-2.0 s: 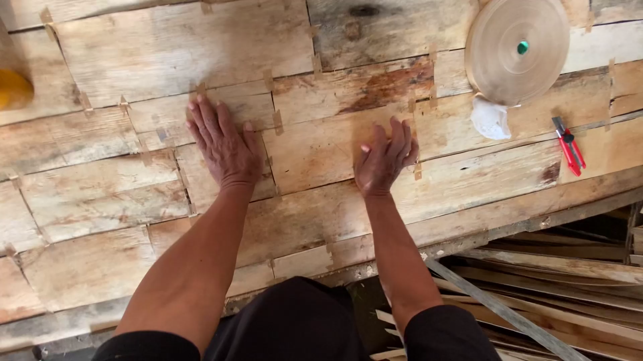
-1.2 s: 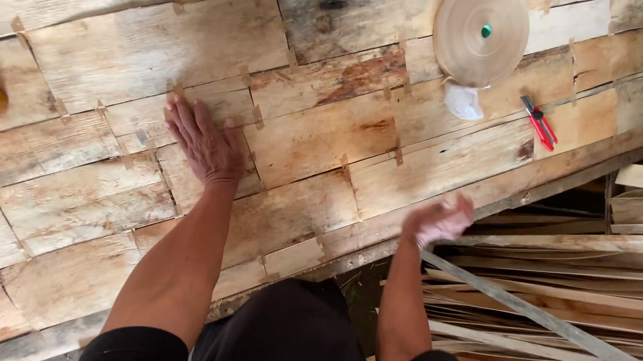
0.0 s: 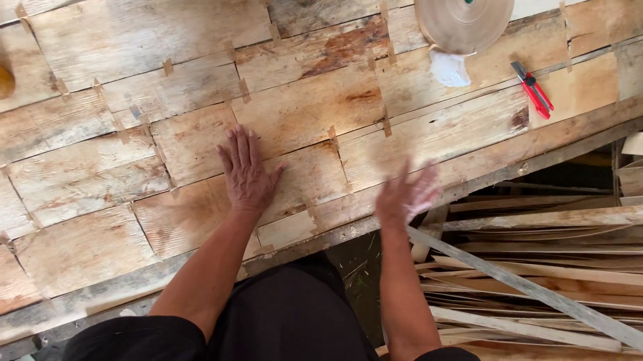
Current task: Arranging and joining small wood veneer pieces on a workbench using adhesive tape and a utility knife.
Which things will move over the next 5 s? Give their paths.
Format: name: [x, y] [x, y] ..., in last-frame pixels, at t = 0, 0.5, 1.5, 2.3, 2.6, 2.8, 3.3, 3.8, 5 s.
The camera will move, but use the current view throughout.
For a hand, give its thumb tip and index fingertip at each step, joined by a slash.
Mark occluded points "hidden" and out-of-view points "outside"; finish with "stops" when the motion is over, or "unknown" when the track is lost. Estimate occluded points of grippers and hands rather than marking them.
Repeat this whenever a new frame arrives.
left hand: [285, 164]/[249, 132] [284, 165]/[247, 132] [262, 158]/[242, 132] [261, 158]/[243, 132] [262, 159]/[244, 134] [263, 159]/[244, 134] [260, 161]/[241, 136] [262, 160]/[245, 136] [269, 161]/[244, 136]
right hand: [388, 171]/[411, 154] [310, 164]/[337, 138] [289, 150]/[293, 111] [334, 109]/[360, 75] [295, 129]/[307, 85] [294, 152]/[297, 107] [334, 118]/[364, 85] [309, 117]/[343, 90] [307, 111]/[302, 87]

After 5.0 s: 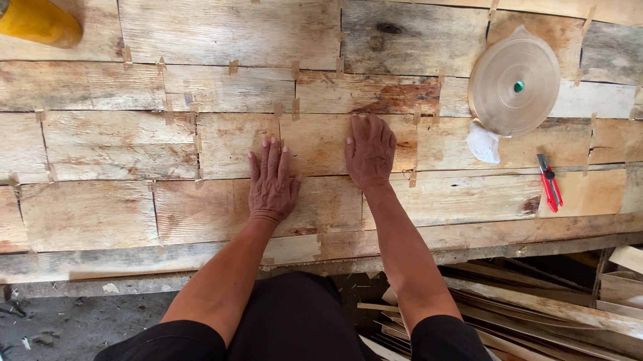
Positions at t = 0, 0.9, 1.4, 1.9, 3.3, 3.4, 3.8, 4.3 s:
left hand: [300, 175]/[284, 145] [289, 172]/[280, 145] [289, 172]/[279, 144] [290, 172]/[282, 144] [284, 167]/[277, 144] stops
right hand: [351, 138]/[354, 115] [299, 185]/[300, 150] [319, 165]/[321, 129] [339, 150]/[348, 111] [355, 145]/[376, 105] [359, 146]/[386, 112] [376, 130]/[412, 111] [368, 124]/[406, 112]

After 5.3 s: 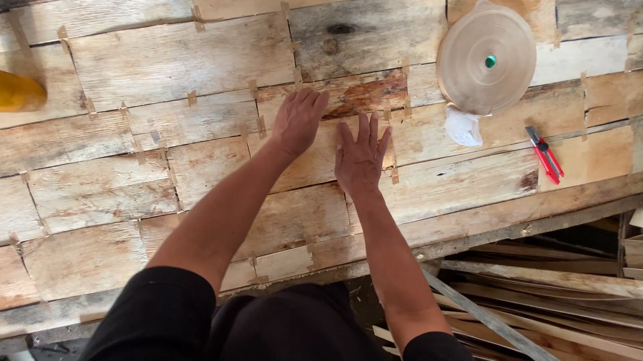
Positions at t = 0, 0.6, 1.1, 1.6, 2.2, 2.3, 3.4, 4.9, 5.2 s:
left hand: [312, 108]/[322, 92] [321, 115]/[326, 99] [321, 115]/[326, 104] [321, 115]/[325, 105] [320, 113]/[325, 104] [319, 112]/[322, 106] [252, 220]/[251, 206] outside/[180, 344] [182, 340]/[209, 331]
right hand: [341, 146]/[343, 124] [342, 148]/[369, 124] [345, 136]/[378, 119] [342, 132]/[367, 113] [339, 141]/[368, 119] [340, 141]/[375, 124] [307, 181]/[308, 173] [286, 248]/[283, 219] [318, 211]/[299, 205]

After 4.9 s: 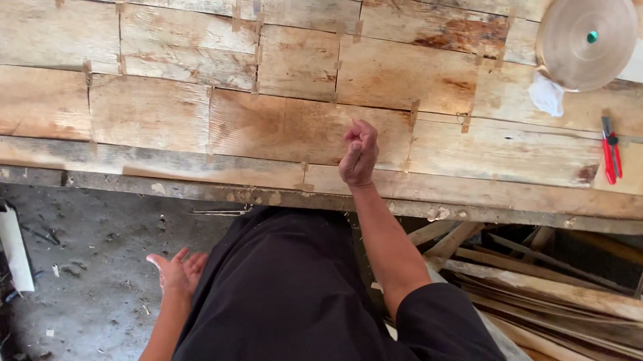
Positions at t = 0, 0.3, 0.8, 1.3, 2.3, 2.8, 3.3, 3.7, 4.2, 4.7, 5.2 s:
left hand: [149, 255]/[189, 247] [191, 245]/[213, 250] [230, 232]/[226, 237] [241, 215]/[234, 226] [200, 214]/[199, 210] [184, 198]/[183, 204] [186, 201]/[195, 211] [190, 219]/[205, 232] [210, 227]/[209, 234] [234, 176]/[212, 142] [263, 178]/[267, 132]
right hand: [355, 141]/[355, 119] [387, 124]/[365, 120] [370, 171]/[365, 181] [370, 240]/[368, 244] [339, 235]/[337, 236] [332, 249]/[336, 250] [372, 148]/[372, 132] [258, 122]/[264, 98] [277, 120]/[280, 99] [328, 176]/[347, 158] [317, 172]/[345, 148]

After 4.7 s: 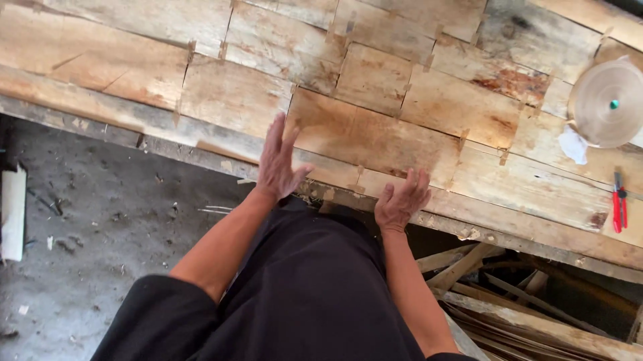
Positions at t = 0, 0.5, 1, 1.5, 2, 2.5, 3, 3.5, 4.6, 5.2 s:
left hand: [313, 163]/[296, 128] [326, 174]/[340, 131] [321, 174]/[331, 129] [337, 123]/[329, 64] [320, 185]/[338, 136] [321, 138]/[302, 93] [318, 153]/[316, 107] [397, 180]/[394, 142] [430, 220]/[448, 181] [446, 237]/[469, 205]
right hand: [388, 182]/[410, 168] [373, 178]/[403, 160] [373, 180]/[399, 161] [374, 179]/[401, 161] [374, 181]/[400, 162] [375, 178]/[402, 160] [379, 178]/[408, 160] [433, 206]/[456, 198] [486, 248]/[519, 251] [445, 299]/[462, 309]

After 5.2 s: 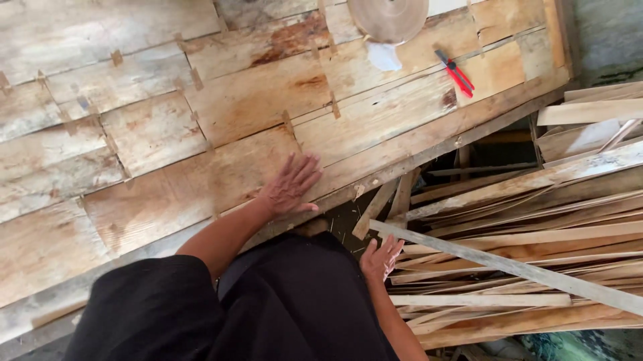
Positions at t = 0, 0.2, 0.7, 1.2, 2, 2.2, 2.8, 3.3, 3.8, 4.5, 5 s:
left hand: [318, 208]/[319, 165] [333, 207]/[336, 167] [304, 186]/[282, 148] [396, 149]/[376, 115] [422, 137]/[410, 95] [383, 114]/[373, 94] [320, 95]/[319, 94] [281, 101]/[282, 103] [290, 181]/[294, 178] [316, 104]/[311, 76] [317, 95]/[305, 74]
right hand: [374, 239]/[393, 234] [381, 225]/[401, 219] [410, 142]/[441, 122] [402, 116]/[421, 95] [409, 109]/[421, 93] [409, 110]/[421, 93] [408, 112]/[419, 94] stops

